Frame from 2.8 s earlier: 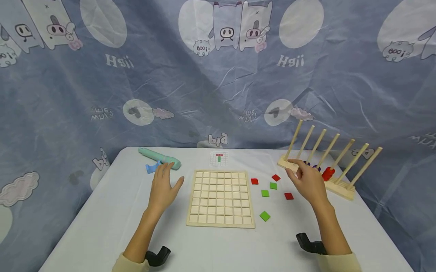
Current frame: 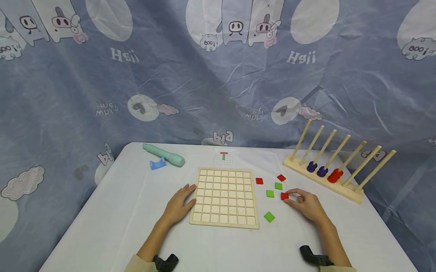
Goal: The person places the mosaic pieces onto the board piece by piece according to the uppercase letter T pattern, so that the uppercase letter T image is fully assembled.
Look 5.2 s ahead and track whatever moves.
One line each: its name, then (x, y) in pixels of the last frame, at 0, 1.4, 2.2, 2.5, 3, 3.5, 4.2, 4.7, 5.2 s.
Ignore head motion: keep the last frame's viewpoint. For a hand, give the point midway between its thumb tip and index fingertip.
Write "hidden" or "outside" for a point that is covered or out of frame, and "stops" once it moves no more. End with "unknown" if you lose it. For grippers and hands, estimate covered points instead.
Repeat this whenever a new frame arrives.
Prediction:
red square tile: (285, 196) (232, 180) stops
right hand: (290, 198) (237, 180) (238, 180) (241, 180) (262, 179) stops

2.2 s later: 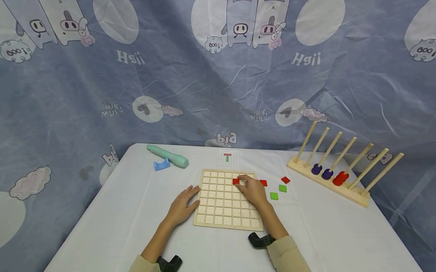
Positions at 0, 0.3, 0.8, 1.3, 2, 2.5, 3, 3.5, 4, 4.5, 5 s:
red square tile: (264, 183) (264, 183) (264, 183) (264, 183) (264, 182) (264, 182) (264, 183) (260, 183) (247, 185) (235, 183) (229, 180)
right hand: (241, 182) (245, 181) (266, 181) (268, 181) (268, 183) (268, 183) (268, 184) (265, 184) (252, 186) (238, 184) (233, 180)

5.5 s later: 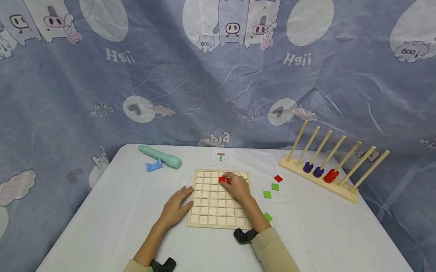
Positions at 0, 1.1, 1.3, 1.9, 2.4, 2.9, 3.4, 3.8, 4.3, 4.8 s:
red square tile: (278, 178) (278, 178) (278, 178) (278, 178) (278, 178) (278, 178) (279, 178) (279, 178) (265, 177) (234, 183)
right hand: (226, 180) (246, 176) (260, 175) (282, 176) (283, 177) (284, 179) (284, 179) (284, 179) (270, 178) (240, 184)

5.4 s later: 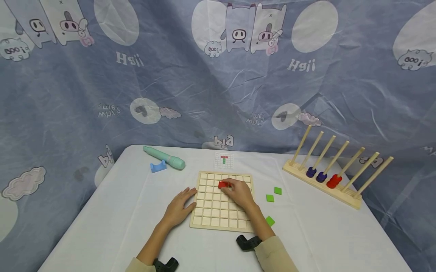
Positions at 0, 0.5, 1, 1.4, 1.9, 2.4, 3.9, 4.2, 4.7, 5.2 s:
right hand: (226, 185) (222, 182) (222, 183) (223, 183) (232, 185) (260, 183) (283, 189) stops

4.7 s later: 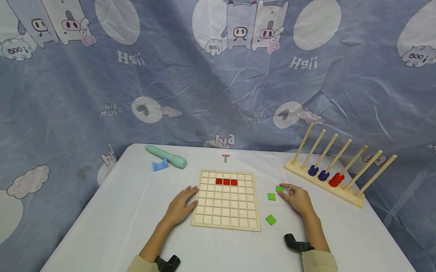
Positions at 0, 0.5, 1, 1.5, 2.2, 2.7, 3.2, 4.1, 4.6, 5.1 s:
green square tile: (279, 189) (280, 189) (273, 188) (247, 191) (227, 189) stops
right hand: (285, 189) (285, 190) (277, 190) (251, 192) (231, 189) (230, 188) (230, 188) (231, 189) (247, 192) (271, 196)

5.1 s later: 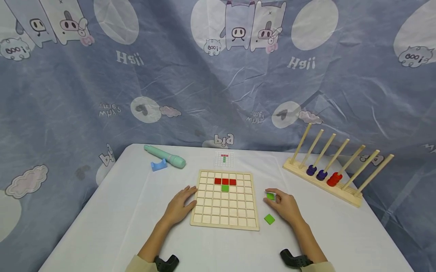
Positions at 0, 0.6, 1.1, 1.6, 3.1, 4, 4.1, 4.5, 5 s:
green square tile: (270, 196) (270, 196) (270, 196) (270, 196) (267, 196) (229, 195) (228, 194) stops
right hand: (269, 195) (274, 196) (274, 196) (274, 197) (270, 197) (232, 196) (231, 195) stops

